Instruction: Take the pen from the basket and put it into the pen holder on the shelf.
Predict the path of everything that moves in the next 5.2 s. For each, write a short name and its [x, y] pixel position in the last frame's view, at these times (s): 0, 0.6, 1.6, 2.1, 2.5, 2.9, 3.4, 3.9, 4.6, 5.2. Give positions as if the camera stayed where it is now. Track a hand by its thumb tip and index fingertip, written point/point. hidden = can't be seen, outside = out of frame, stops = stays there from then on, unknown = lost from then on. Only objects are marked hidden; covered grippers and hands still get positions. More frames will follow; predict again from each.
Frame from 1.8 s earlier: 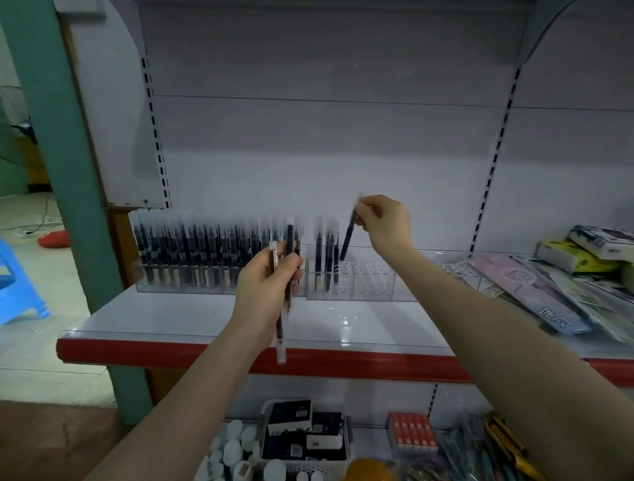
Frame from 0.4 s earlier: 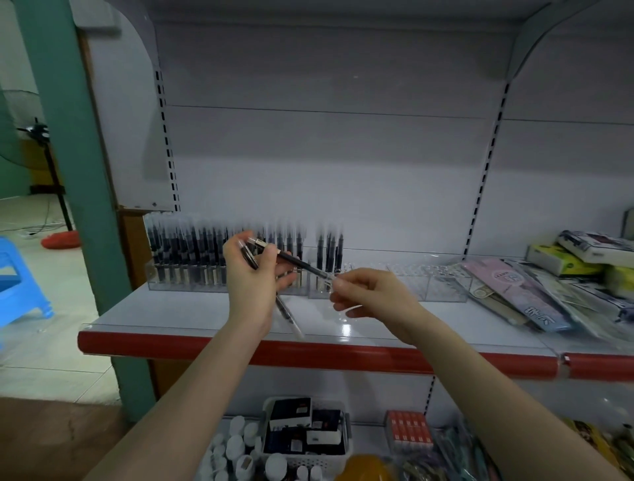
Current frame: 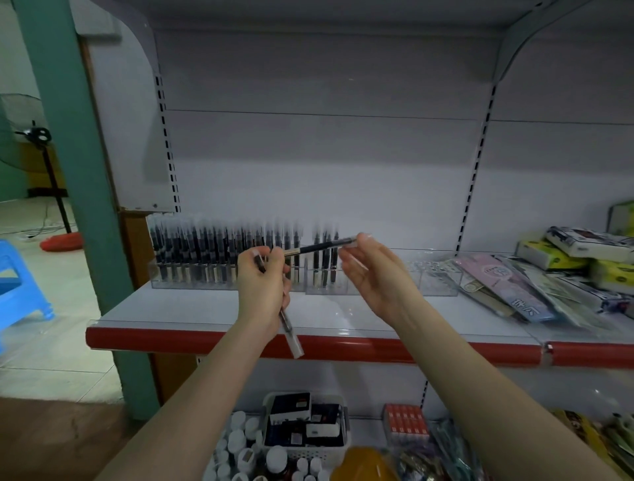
black pen: [319, 247] [348, 236] [335, 258] [334, 250] hidden hidden hidden hidden hidden hidden
black pen: [278, 305] [293, 290] [289, 274] [322, 266] [347, 267] [366, 229] [348, 233] [343, 249] [341, 258] [341, 258]
left hand: [275, 247]/[273, 248] [271, 239]/[279, 233] [257, 251]/[257, 248] [294, 273]/[291, 273] [322, 305]/[312, 291] [331, 331]/[317, 317] [332, 332]/[319, 315] [332, 333]/[320, 314] [322, 333]/[312, 316] outside
right hand: [358, 237]/[352, 240] [360, 207]/[360, 205] [333, 235]/[341, 231] [347, 261]/[340, 268] [366, 246]/[363, 250] [378, 211]/[376, 209] [356, 216]/[353, 215] [352, 232]/[349, 232] [362, 253]/[355, 256] outside

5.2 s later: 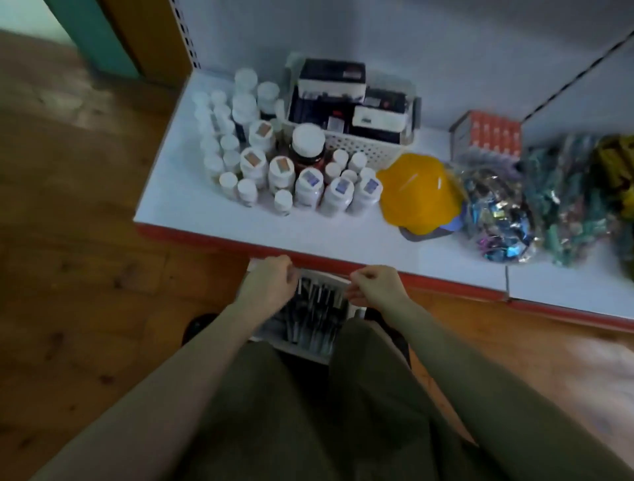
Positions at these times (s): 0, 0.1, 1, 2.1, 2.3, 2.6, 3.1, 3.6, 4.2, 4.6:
black pen: hidden hidden hidden hidden [325, 301] [327, 260] hidden hidden hidden hidden
black pen: hidden hidden hidden [278, 300] [271, 297] [253, 251] hidden hidden hidden hidden
black pen: hidden hidden hidden [274, 311] [267, 313] [251, 283] hidden hidden hidden hidden
left hand: [294, 269]/[288, 274] [293, 286]/[285, 289] [304, 307]/[303, 309] [289, 302]/[288, 304] [280, 298]/[280, 302] [273, 248]/[272, 250] unknown
right hand: [354, 276]/[348, 283] [341, 288]/[339, 296] [328, 316]/[329, 318] [317, 311]/[327, 314] [317, 311]/[325, 312] [335, 247]/[336, 248] unknown

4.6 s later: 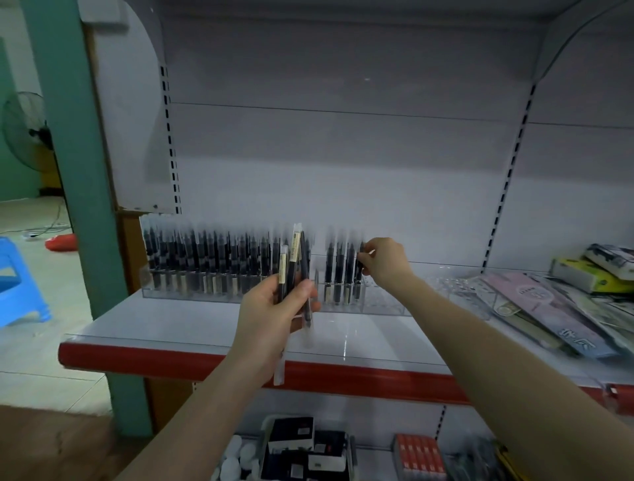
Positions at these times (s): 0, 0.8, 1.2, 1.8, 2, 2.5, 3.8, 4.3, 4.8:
black pen: [305, 273] [348, 280] [352, 291] [368, 255] [361, 267] [361, 269] hidden hidden hidden
black pen: [293, 273] [312, 304] [313, 315] [309, 305] [311, 311] [312, 295] [389, 250] [371, 255] [368, 262]
black pen: [281, 309] [298, 341] [299, 334] [278, 317] [279, 320] [270, 329] [325, 304] [328, 303] [322, 288]
left hand: [310, 280]/[313, 278] [335, 311]/[338, 302] [318, 280]/[328, 291] [306, 286]/[300, 258] [309, 295]/[290, 244] [279, 277]/[268, 267] [304, 260]/[307, 252] [304, 270]/[305, 258] [300, 279]/[293, 278]
right hand: [364, 253]/[363, 257] [362, 255]/[364, 246] [360, 282]/[356, 274] [375, 235]/[373, 230] [367, 250]/[366, 246] [368, 270]/[363, 288] [409, 217]/[413, 221] [371, 222]/[375, 227] [370, 236]/[378, 235]

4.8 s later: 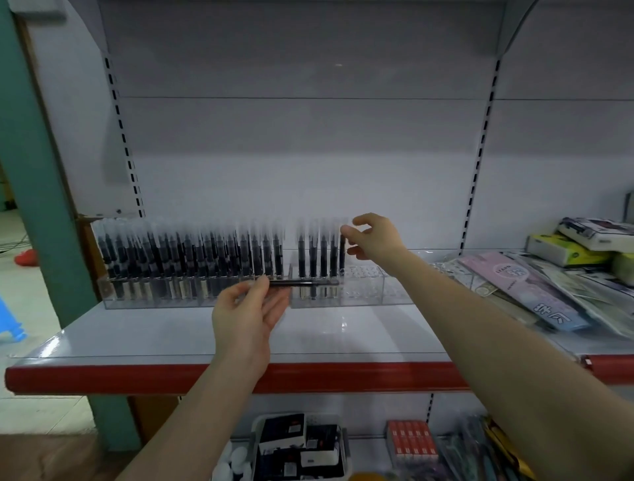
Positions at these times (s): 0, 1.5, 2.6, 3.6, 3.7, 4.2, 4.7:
black pen: [292, 284] [348, 244] [342, 269] stops
left hand: [267, 276]/[260, 276] [350, 366]/[329, 338] [333, 361]/[319, 339] outside outside outside outside
right hand: [342, 226]/[351, 225] [356, 224]/[350, 218] [364, 251]/[356, 253] outside outside outside outside

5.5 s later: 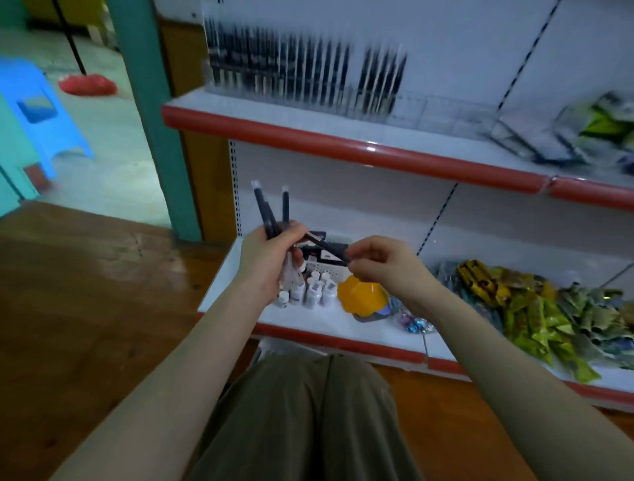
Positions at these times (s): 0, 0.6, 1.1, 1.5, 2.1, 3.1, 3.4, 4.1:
black pen: [329, 248] [399, 131] [414, 57] [407, 64] [399, 80] hidden hidden hidden
black pen: [286, 226] [338, 141] [353, 71] [353, 68] [364, 74] [403, 61] [394, 83] [422, 53]
black pen: [276, 238] [326, 164] [339, 88] [338, 83] [343, 86] [369, 94] [365, 98] [366, 91]
black pen: [269, 226] [321, 152] [339, 77] [341, 76] [348, 80] [363, 84] [358, 85] [350, 72]
left hand: [303, 223]/[299, 227] [347, 144]/[343, 159] [356, 77]/[363, 77] [356, 75]/[361, 69] [361, 84]/[365, 75] [383, 93]/[389, 85] [376, 71]/[382, 76] [372, 71]/[370, 54]
right hand: [347, 265]/[345, 256] [422, 120]/[416, 120] [431, 31]/[429, 29] [418, 42]/[416, 41] [408, 59]/[410, 61] [398, 80]/[392, 76] [400, 85]/[397, 85] [430, 47]/[425, 47]

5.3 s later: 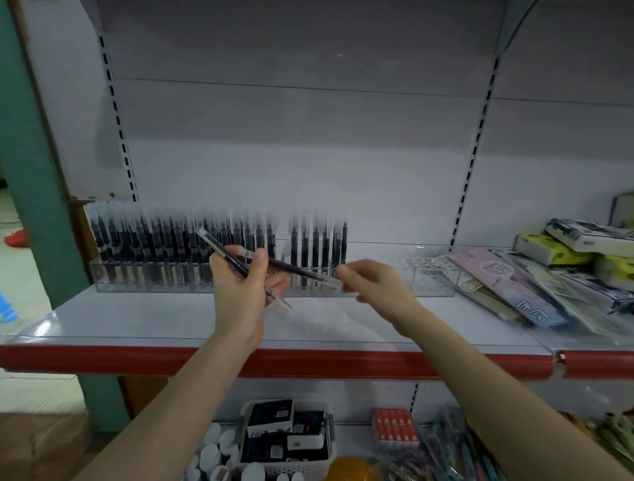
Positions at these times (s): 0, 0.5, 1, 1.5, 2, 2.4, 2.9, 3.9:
black pen: [292, 269] [327, 261] [377, 230] [353, 238] [348, 248] [346, 247] hidden hidden
black pen: [241, 267] [259, 285] [276, 275] [295, 285] [294, 290] [295, 266] [326, 277] [355, 233]
left hand: [262, 249]/[249, 249] [282, 262]/[275, 264] [280, 247]/[291, 242] [287, 260]/[275, 232] [282, 265]/[263, 237] [262, 263]/[249, 266] [318, 291]/[304, 292] [336, 344]/[320, 327]
right hand: [336, 268]/[335, 272] [360, 253]/[365, 253] [407, 205]/[410, 201] [366, 209]/[364, 200] [354, 223]/[352, 217] [385, 242]/[378, 241] [346, 257]/[343, 264] [364, 214]/[362, 204]

